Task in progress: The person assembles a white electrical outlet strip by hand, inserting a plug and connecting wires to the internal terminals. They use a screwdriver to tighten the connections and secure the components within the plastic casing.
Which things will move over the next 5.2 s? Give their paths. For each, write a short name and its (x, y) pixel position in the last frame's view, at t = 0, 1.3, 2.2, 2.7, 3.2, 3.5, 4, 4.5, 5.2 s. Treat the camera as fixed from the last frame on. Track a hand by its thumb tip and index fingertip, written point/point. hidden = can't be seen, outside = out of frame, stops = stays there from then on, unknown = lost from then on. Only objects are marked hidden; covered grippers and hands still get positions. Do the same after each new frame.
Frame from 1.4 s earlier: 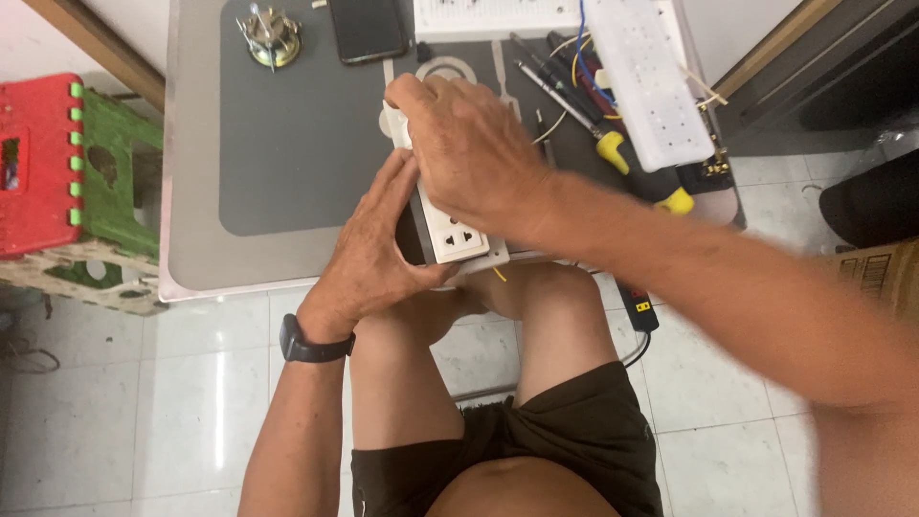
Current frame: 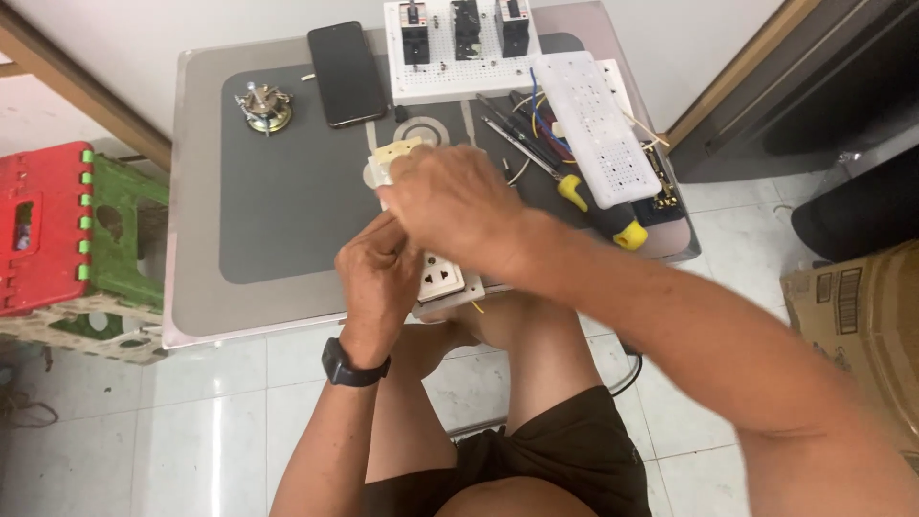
white three-socket outlet cover: (435, 266) (427, 256) (428, 272) (432, 271) (436, 271) (434, 274) (423, 248) (424, 247) (429, 262)
white electrical board with switch, fuse and socket base: (427, 230) (414, 227) (419, 221) (415, 207) (428, 226) stops
left hand: (412, 229)/(420, 250) (414, 222)/(413, 249) (415, 226)/(385, 270) (412, 225)/(395, 271) (412, 229)/(390, 271) (404, 237)/(378, 265) (451, 270)/(416, 205) (450, 303)/(421, 204) (414, 213)/(376, 251)
right hand: (379, 194)/(415, 200) (392, 202)/(435, 198) (384, 194)/(420, 208) (399, 200)/(413, 209) (402, 204)/(417, 214) (362, 171)/(383, 166) (319, 154)/(342, 201) (375, 131)/(406, 199) (360, 190)/(329, 172)

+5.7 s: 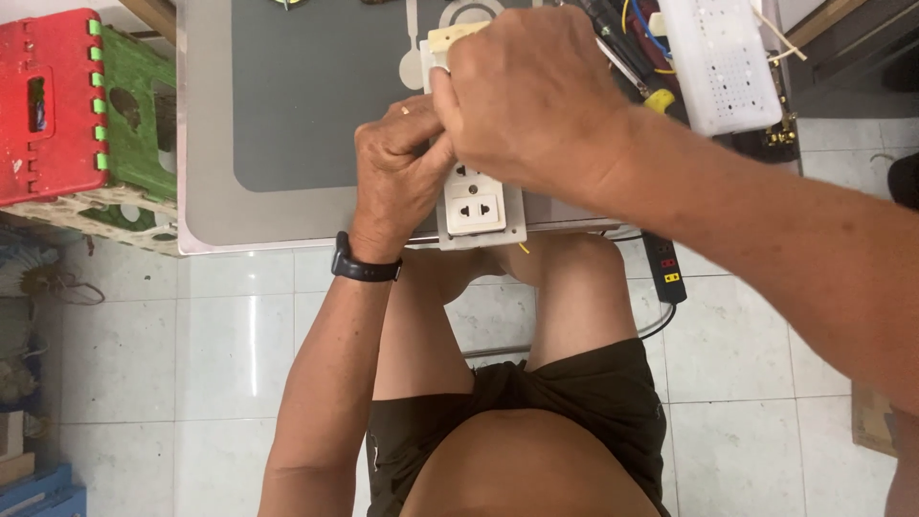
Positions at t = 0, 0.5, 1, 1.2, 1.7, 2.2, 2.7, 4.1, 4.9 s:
white three-socket outlet cover: (472, 187) (473, 185) (471, 183) (473, 185) (465, 182) (463, 158) (463, 160) (468, 169) (464, 169)
small black screwdriver: hidden (461, 83) (457, 81) (458, 89) (462, 106) (466, 123) hidden (462, 143) (473, 179)
white electrical board with switch, fuse and socket base: (472, 141) (470, 143) (468, 144) (470, 148) (465, 144) (457, 121) (459, 123) (464, 142) (460, 140)
left hand: (469, 114)/(432, 160) (472, 121)/(452, 154) (464, 124)/(464, 146) (472, 149)/(460, 138) (475, 243)/(426, 103) (479, 239)/(418, 92) (476, 236)/(422, 95) (476, 235)/(430, 102) (476, 237)/(430, 106)
right hand: (444, 74)/(505, 107) (435, 78)/(513, 115) (423, 80)/(505, 100) (440, 93)/(494, 110) (416, 100)/(488, 116) (456, 81)/(485, 92) (441, 82)/(450, 69) (481, 112)/(451, 98) (473, 140)/(475, 126)

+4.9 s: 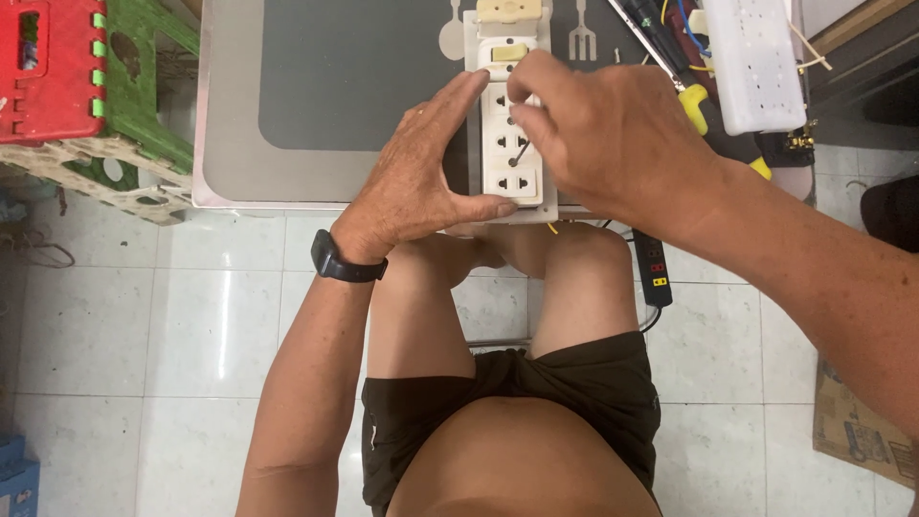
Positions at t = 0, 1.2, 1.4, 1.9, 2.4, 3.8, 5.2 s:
left hand: (513, 213)/(484, 73) (520, 211)/(487, 72) (528, 217)/(489, 72) (517, 203)/(489, 74) (517, 203)/(505, 87) (524, 212)/(491, 75) (524, 213)/(487, 74)
right hand: (528, 111)/(533, 96) (532, 125)/(526, 135) (538, 131)/(505, 127) (506, 127)/(464, 128) (477, 94)/(440, 101) (532, 94)/(518, 92) (527, 121)/(490, 121)

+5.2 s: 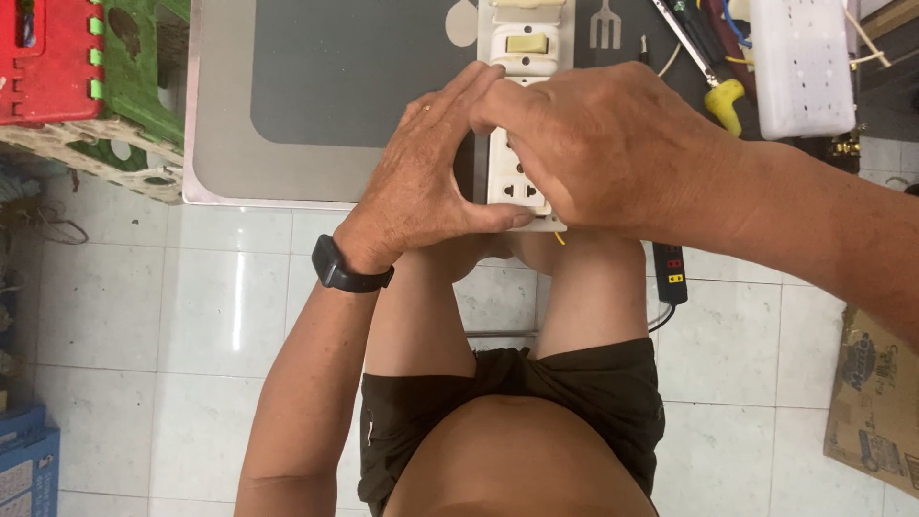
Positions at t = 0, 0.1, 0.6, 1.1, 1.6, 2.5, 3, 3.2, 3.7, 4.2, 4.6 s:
white three-socket outlet cover: (511, 152) (515, 152) (525, 151) (527, 153) (536, 143) stops
small black screwdriver: hidden hidden (534, 166) (542, 163) (549, 159) (545, 154) (542, 153) (546, 151) (552, 151) (543, 155) (541, 158)
white electrical board with switch, fuse and socket base: (523, 106) (523, 108) (530, 108) (532, 107) (539, 106) stops
left hand: (531, 220)/(497, 67) (533, 220)/(503, 73) (559, 218)/(528, 74) (556, 224)/(537, 78) (558, 219)/(539, 62) (557, 216)/(535, 58) (558, 211)/(544, 74) (562, 214)/(547, 63) (565, 209)/(543, 58) (567, 212)/(545, 69) (567, 211)/(542, 68)
right hand: (538, 123)/(498, 122) (550, 124)/(513, 126) (546, 140)/(524, 119) (542, 126)/(525, 118) (566, 144)/(537, 115) (563, 122)/(535, 127) (559, 109)/(521, 102) (571, 119)/(535, 109) (575, 117)/(550, 109) (561, 119)/(529, 103) (553, 109)/(520, 96)

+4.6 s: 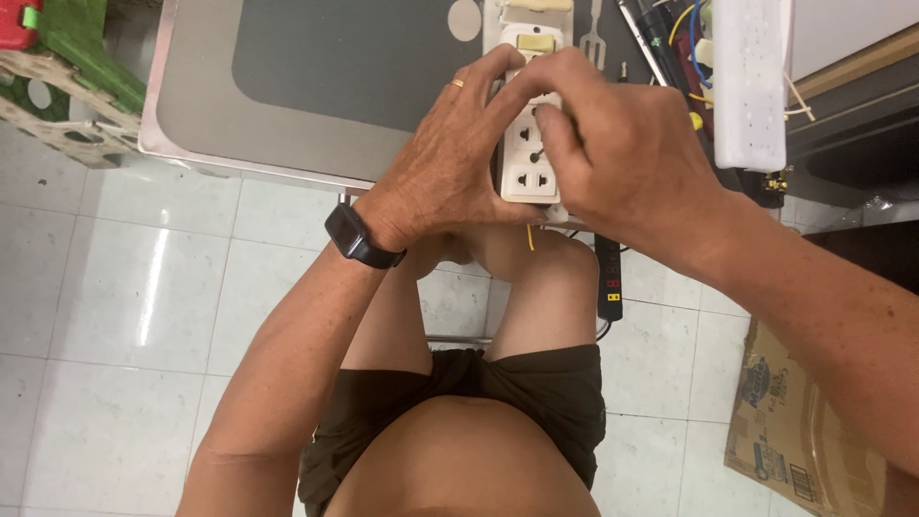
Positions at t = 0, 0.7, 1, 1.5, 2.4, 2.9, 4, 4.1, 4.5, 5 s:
white three-socket outlet cover: (531, 141) (529, 127) (514, 97) (354, 26) (279, 27) stops
small black screwdriver: (541, 154) (593, 156) (605, 132) (665, 181) (663, 185) (642, 182) (659, 177) (661, 173) (668, 127) (668, 124)
left hand: (550, 213)/(548, 70) (548, 208)/(534, 39) (545, 186)/(508, 15) (382, 97)/outside (450, 179)/(430, 95) (527, 215)/(500, 137) (522, 191)/(511, 149) stops
right hand: (559, 109)/(529, 91) (572, 114)/(544, 88) (607, 123)/(605, 112) (657, 175)/(650, 160) (673, 186)/(660, 165) (642, 183)/(638, 165) (662, 167)/(655, 156) (660, 165)/(655, 158) (669, 142)/(679, 134) (670, 125)/(679, 125)

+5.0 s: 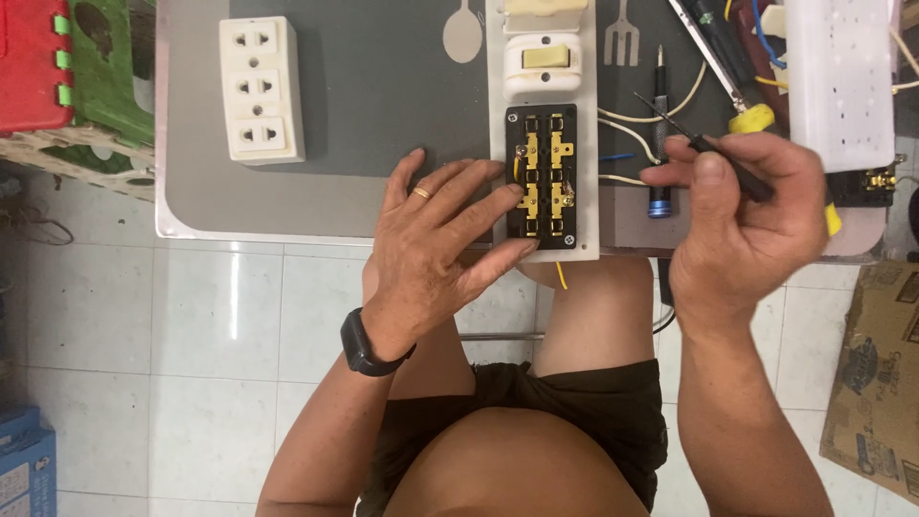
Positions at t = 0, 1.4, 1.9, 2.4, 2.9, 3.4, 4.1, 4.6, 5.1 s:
small black screwdriver: (709, 149) (728, 139) hidden hidden hidden hidden hidden hidden hidden
black precision screwdriver with blue cap: (661, 135) (800, 108) (592, 140) (566, 135) (520, 111) (534, 52) (552, 74) (641, 148) (653, 180)
left hand: (536, 237)/(514, 196) (526, 239)/(506, 192) (526, 244)/(507, 193) (525, 244)/(506, 196) (529, 254)/(505, 192) (528, 254)/(506, 191) (533, 250)/(509, 189) (539, 252)/(512, 186) (540, 250)/(515, 186)
right hand: (712, 151)/(726, 147) (910, 71)/(886, 70) (627, 57)/(634, 103) (593, 42)/(606, 99) (624, 8)/(593, 31) (589, 43)/(584, 44) (580, 53)/(576, 52) (644, 88)/(693, 127) (642, 126)/(634, 106)

